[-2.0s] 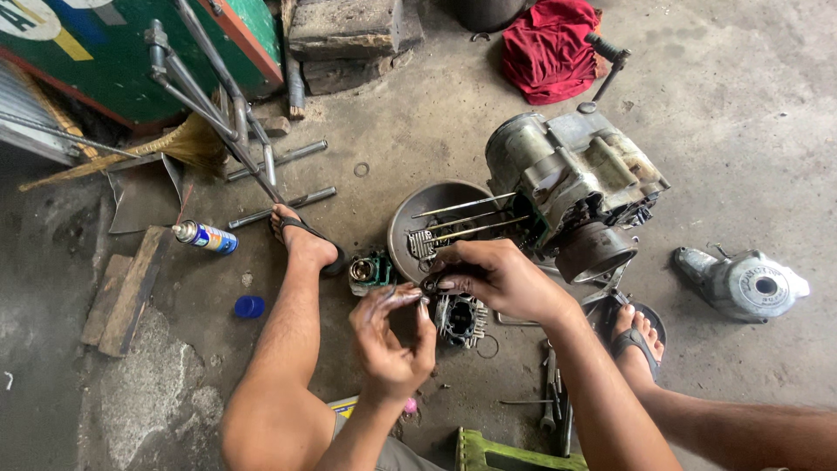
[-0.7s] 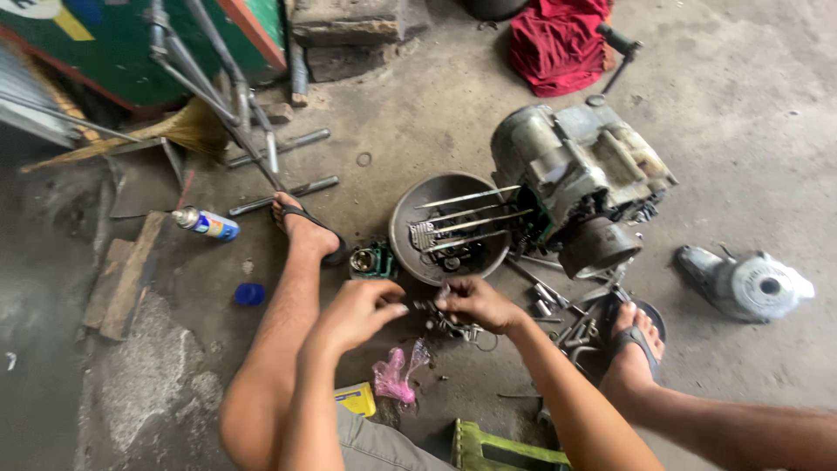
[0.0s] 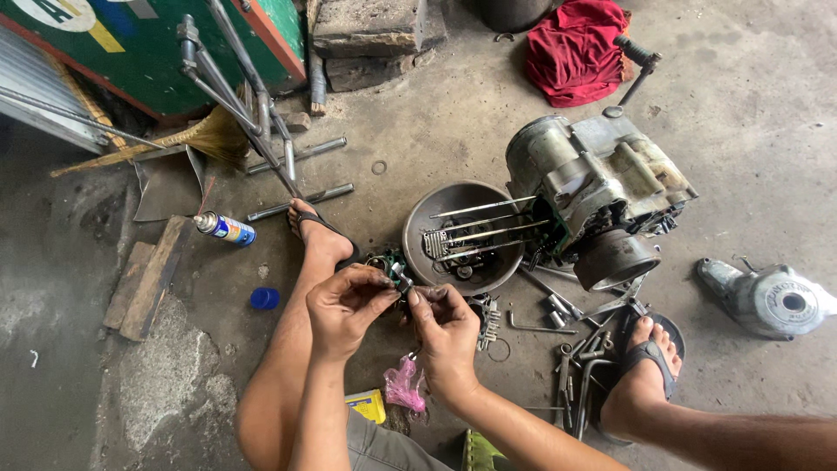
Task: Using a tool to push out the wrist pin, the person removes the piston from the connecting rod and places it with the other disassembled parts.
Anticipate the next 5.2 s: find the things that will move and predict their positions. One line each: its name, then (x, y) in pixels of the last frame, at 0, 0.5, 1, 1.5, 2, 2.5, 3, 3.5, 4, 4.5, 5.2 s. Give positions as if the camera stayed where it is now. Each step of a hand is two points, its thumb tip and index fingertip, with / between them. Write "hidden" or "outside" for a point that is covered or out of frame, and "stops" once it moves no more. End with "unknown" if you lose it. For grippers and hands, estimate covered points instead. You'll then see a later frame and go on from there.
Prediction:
steel camshaft with bearings: hidden hidden hidden hidden hidden hidden hidden hidden (436, 293) (436, 287) (474, 303)
small metal rocker arm: (400, 281) (398, 294) (382, 308) (409, 301) (461, 351) (500, 388) stops
left hand: (395, 293)/(383, 283) (390, 272)/(361, 262) (336, 261)/(315, 253) (375, 257)/(369, 245) (444, 308)/(445, 302) (450, 310)/(444, 302) (448, 314)/(446, 303) (436, 306)/(433, 300) (425, 303)/(423, 278) (419, 305)/(408, 273) (470, 342)/(445, 315)
right hand: (413, 295)/(420, 304) (405, 295)/(416, 310) (396, 301)/(411, 318) (412, 306)/(414, 308) (494, 371)/(506, 376) (478, 322)/(490, 324) (480, 322)/(483, 326) (476, 326)/(490, 327) (449, 291)/(455, 302) (449, 304)/(452, 276) (492, 300)/(472, 264)

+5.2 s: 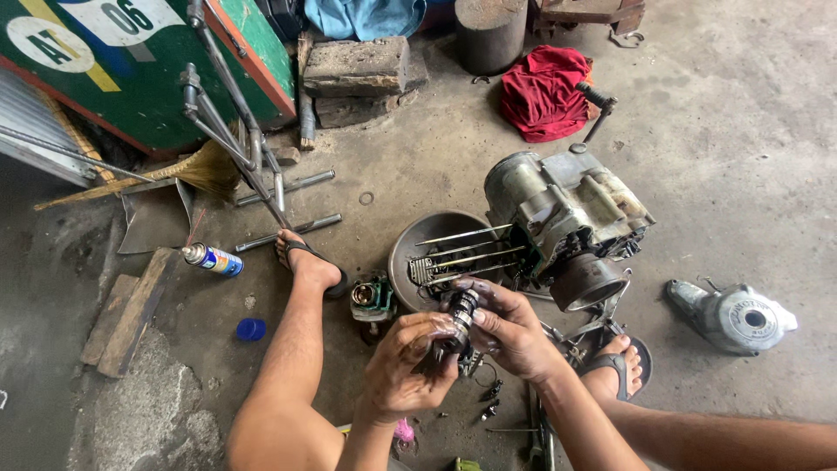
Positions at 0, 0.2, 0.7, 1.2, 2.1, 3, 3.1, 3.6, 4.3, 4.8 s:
steel camshaft with bearings: (459, 319) (455, 322) (445, 312) (443, 301) (465, 314) (444, 313) (443, 312) (448, 307) (460, 327) (487, 289)
left hand: (456, 356)/(433, 328) (453, 357)/(447, 332) (429, 340)/(394, 311) (428, 319)/(422, 288) (460, 346)/(460, 342) (430, 330)/(419, 307) (431, 326)/(418, 306) (436, 325)/(425, 301) (451, 337)/(442, 322) (476, 393)/(513, 383)
right hand: (475, 317)/(456, 285) (471, 319)/(456, 289) (466, 322)/(465, 289) (464, 313)/(461, 283) (480, 317)/(459, 283) (459, 326)/(457, 294) (458, 324)/(456, 293) (460, 320)/(461, 295) (467, 332)/(476, 339) (481, 284)/(481, 297)

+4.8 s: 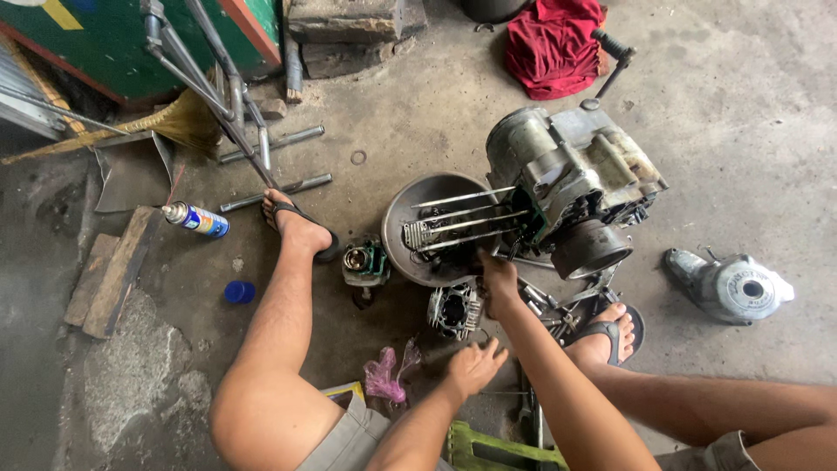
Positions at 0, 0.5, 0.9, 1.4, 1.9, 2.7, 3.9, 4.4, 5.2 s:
finned metal cylinder head: (454, 310) (454, 310) (454, 310) (454, 310) (471, 316) (460, 318) (451, 347) (455, 319) (455, 317)
steel deep socket: hidden hidden hidden hidden hidden hidden (427, 314) (430, 319) (445, 317)
left hand: (470, 358)/(507, 349) (479, 374)/(486, 374) (458, 300)/(465, 285) (476, 364)/(481, 349) (444, 324)/(454, 301) (470, 290)/(459, 278) (429, 325)/(426, 314) (434, 333)/(439, 312) (448, 330)/(442, 324)
right hand: (479, 250)/(478, 263) (490, 270)/(487, 273) (516, 301)/(524, 301) (576, 302)/(585, 299) (551, 306)/(556, 303) (471, 307)/(477, 289) (489, 334)/(472, 343) (509, 311)/(482, 305) (501, 310)/(475, 304)

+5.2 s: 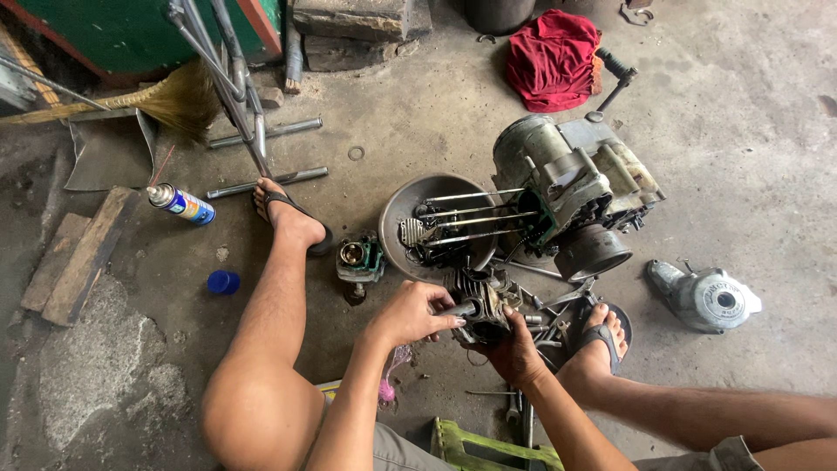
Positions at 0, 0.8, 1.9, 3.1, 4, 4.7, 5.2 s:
finned metal cylinder head: (481, 307) (467, 318) (466, 323) (481, 310) (486, 312) (484, 317) (500, 328)
steel deep socket: (458, 311) hidden hidden hidden hidden (441, 305) (421, 319)
left hand: (461, 324)/(454, 318) (440, 328)/(446, 328) (467, 318)/(466, 310) (492, 306)/(481, 290) (433, 285)/(468, 298) (445, 319)/(445, 318) (423, 237)/(420, 242)
right hand: (506, 308)/(478, 302) (472, 350)/(500, 300) (467, 355)/(489, 314) (492, 338)/(505, 301) (494, 351)/(516, 298) (481, 349)/(505, 299) (495, 355)/(522, 311)

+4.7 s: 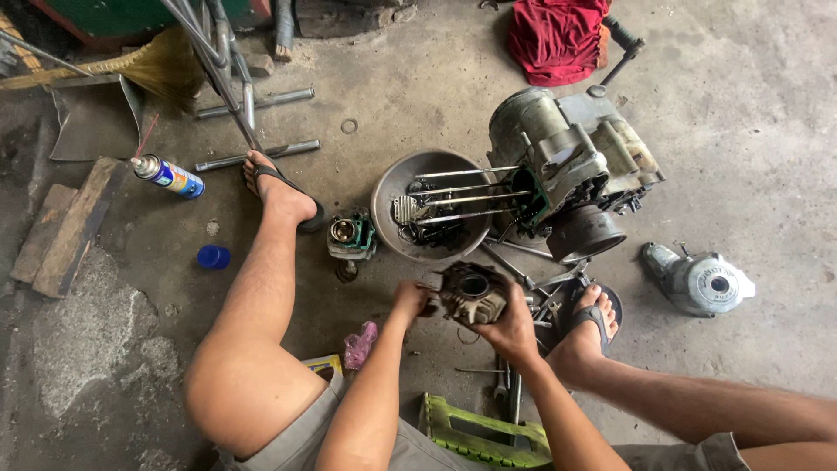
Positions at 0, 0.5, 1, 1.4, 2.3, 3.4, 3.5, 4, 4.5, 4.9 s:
finned metal cylinder head: (472, 293) (489, 305) (499, 296) (494, 300) (456, 328) (458, 323) (459, 321) (476, 315) (476, 301) (469, 305)
steel deep socket: (430, 281) (410, 295) (389, 309) (389, 309) hidden hidden hidden (427, 282) (438, 287) hidden
left hand: (435, 295)/(435, 294) (411, 211)/(409, 217) (449, 302)/(450, 299) (457, 313)/(458, 317) (437, 241)/(432, 241) (381, 308)/(385, 301) (381, 308)/(383, 301) (432, 293)/(436, 278) (440, 299)/(445, 290) (447, 306)/(453, 300)
right hand: (467, 326)/(493, 276) (482, 331)/(510, 288) (487, 317)/(526, 290) (477, 318)/(519, 299) (429, 358)/(447, 349) (474, 361)/(470, 299) (464, 355)/(476, 298) (496, 332)/(500, 296) (483, 333)/(498, 271) (476, 344)/(487, 282)

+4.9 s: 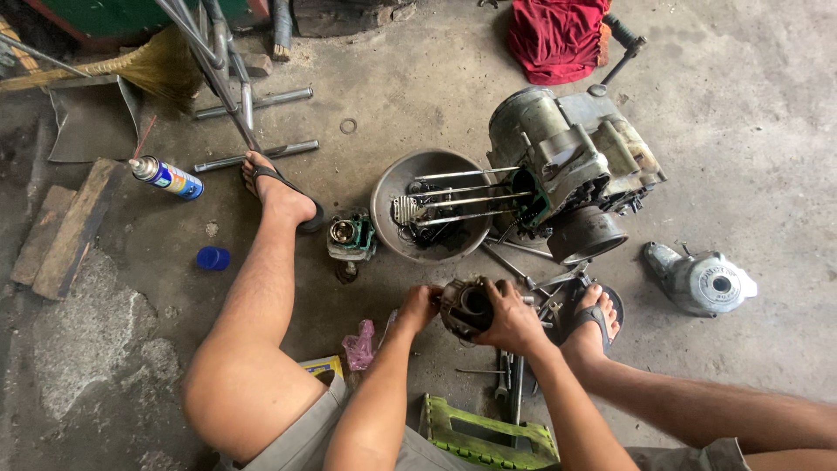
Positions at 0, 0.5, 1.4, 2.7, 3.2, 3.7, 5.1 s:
finned metal cylinder head: (468, 307) (463, 305) (455, 299) (453, 301) (456, 303) (443, 292) (507, 304)
left hand: (446, 308)/(452, 302) (429, 290)/(435, 297) (475, 289)/(470, 281) (466, 288)/(459, 284) (457, 292)/(447, 291) (441, 264)/(451, 272) (452, 294)/(448, 295)
right hand: (476, 347)/(486, 284) (472, 342)/(480, 281) (453, 333)/(470, 272) (447, 332)/(454, 284) (462, 314)/(472, 303) (452, 334)/(446, 274) (510, 334)/(514, 280)

